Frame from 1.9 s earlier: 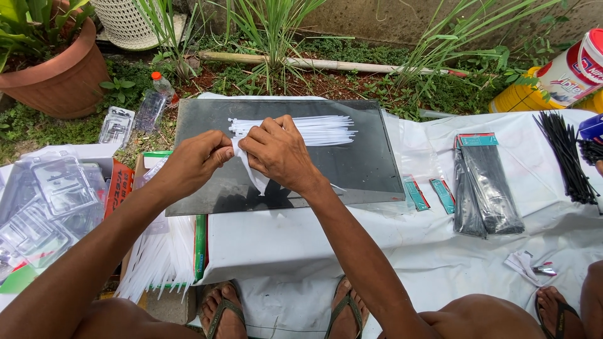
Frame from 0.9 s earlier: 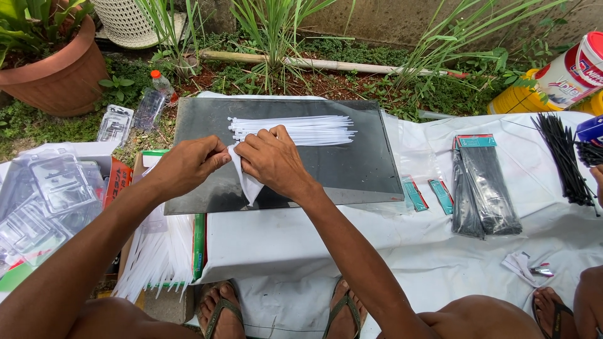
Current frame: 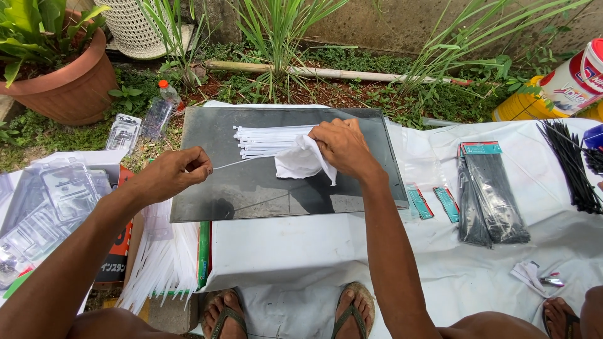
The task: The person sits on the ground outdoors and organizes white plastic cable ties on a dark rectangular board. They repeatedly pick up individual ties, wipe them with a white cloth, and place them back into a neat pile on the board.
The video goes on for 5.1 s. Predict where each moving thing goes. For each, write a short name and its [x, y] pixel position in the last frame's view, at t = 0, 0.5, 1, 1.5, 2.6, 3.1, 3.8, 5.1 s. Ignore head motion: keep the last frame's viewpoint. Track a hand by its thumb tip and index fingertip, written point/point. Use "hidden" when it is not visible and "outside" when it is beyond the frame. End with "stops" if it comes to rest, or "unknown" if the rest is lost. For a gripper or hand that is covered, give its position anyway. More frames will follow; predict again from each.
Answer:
white cloth: [303, 160] [284, 147] [258, 184] [281, 186] [255, 167] [243, 177] [296, 172] [265, 188]
single white cable tie: [269, 155] [269, 158] [297, 164] [291, 163] [277, 132] [287, 169] [281, 156] [291, 169]
left hand: [208, 170]/[203, 176] [220, 159]/[216, 160] [243, 159]/[236, 157] [220, 158]/[209, 157] [241, 157]/[236, 160] [236, 169]/[229, 171] [218, 161]/[215, 160] [242, 168]/[240, 164]
right hand: [313, 143]/[316, 146] [300, 127]/[291, 131] [256, 157]/[252, 158] [287, 156]/[286, 159] [254, 147]/[250, 141] [241, 167]/[245, 165] [288, 155]/[290, 154] [251, 164]/[253, 164]

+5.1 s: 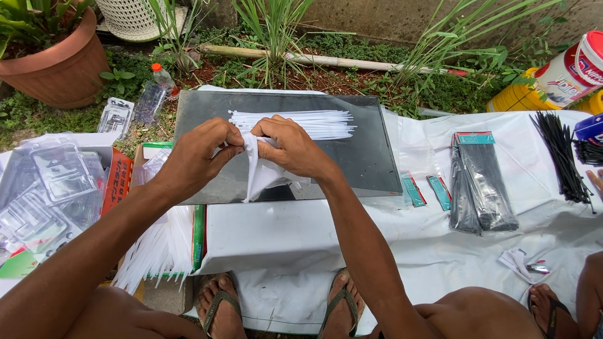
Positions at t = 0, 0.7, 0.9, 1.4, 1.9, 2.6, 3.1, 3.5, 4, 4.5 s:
white cloth: [261, 169] [263, 165] [265, 157] [241, 162] [256, 166] [324, 152] [324, 158] [334, 156] [241, 143] [231, 133]
single white cable tie: [287, 151] [280, 143] [285, 147] [268, 148] [282, 149] [265, 130] [246, 128] [223, 93] [259, 106] [292, 127]
left hand: [239, 149]/[237, 145] [239, 149]/[236, 147] [237, 152]/[237, 149] [225, 147]/[221, 145] [225, 148]/[221, 146] [188, 135]/[185, 135] [164, 131]/[159, 124] [134, 104]/[130, 100] [211, 124]/[208, 123] [227, 127]/[226, 129]
right hand: [248, 145]/[250, 145] [252, 139]/[251, 142] [251, 128]/[257, 122] [233, 142]/[235, 141] [248, 145]/[252, 146] [310, 130]/[313, 133] [314, 134]/[317, 141] [324, 131]/[330, 139] [236, 114]/[233, 105] [235, 126]/[244, 128]

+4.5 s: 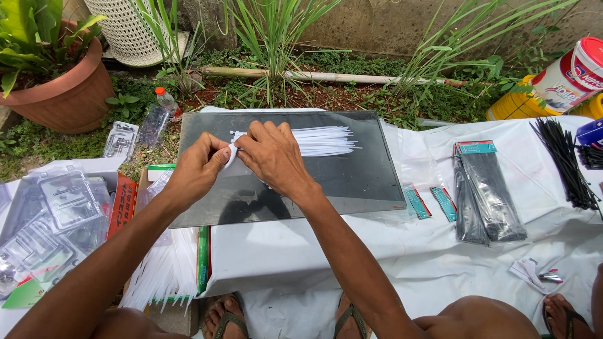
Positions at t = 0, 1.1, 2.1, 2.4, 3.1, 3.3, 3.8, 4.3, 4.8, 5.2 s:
white cloth: [232, 156] [258, 186] [303, 172] [336, 160] [251, 173] [249, 173] [312, 172] [311, 185] [290, 184] [285, 185]
single white cable tie: [292, 147] [294, 160] [264, 147] [255, 139] [278, 138] [290, 152] [259, 148] [236, 116] [298, 146] hidden
left hand: [228, 149]/[227, 151] [235, 164]/[233, 161] [187, 148]/[191, 145] [170, 145]/[174, 144] [235, 151]/[233, 150] [238, 160]/[236, 157] [179, 148]/[182, 144] [186, 127]/[188, 127] [251, 153]/[250, 151] [245, 159]/[244, 152]
right hand: [236, 149]/[244, 150] [242, 161]/[249, 161] [300, 148]/[304, 147] [335, 137]/[335, 136] [244, 155]/[242, 143] [246, 160]/[250, 158] [306, 152]/[311, 154] [303, 177]/[305, 175] [244, 186]/[253, 181] [253, 172]/[259, 176]

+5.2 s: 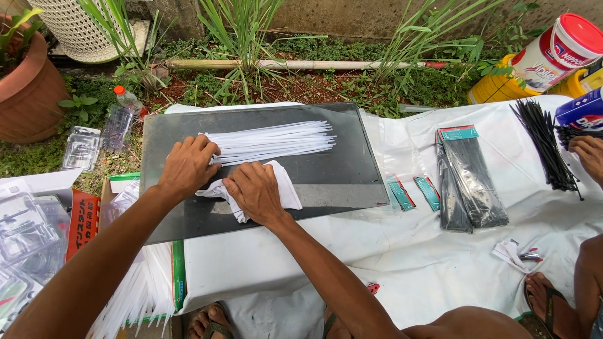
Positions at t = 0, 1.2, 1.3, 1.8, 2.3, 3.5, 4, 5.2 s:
left hand: [217, 164]/[215, 156] [207, 157]/[204, 141] [207, 156]/[203, 140] [207, 160]/[207, 141] [206, 160]/[206, 142] [207, 164]/[204, 140] [209, 166]/[210, 145] [207, 167]/[213, 148]
right hand: [223, 182]/[232, 184] [219, 166]/[221, 149] [219, 167]/[220, 149] [218, 168]/[220, 152] [217, 167]/[221, 151] [216, 164]/[222, 146] [217, 163]/[228, 145] [213, 166]/[220, 146]

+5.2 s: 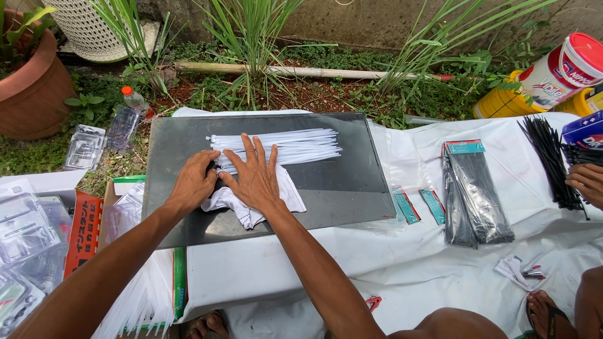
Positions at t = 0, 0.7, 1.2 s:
left hand: [213, 172]/[220, 154] [210, 160]/[200, 126] [236, 163]/[230, 142]

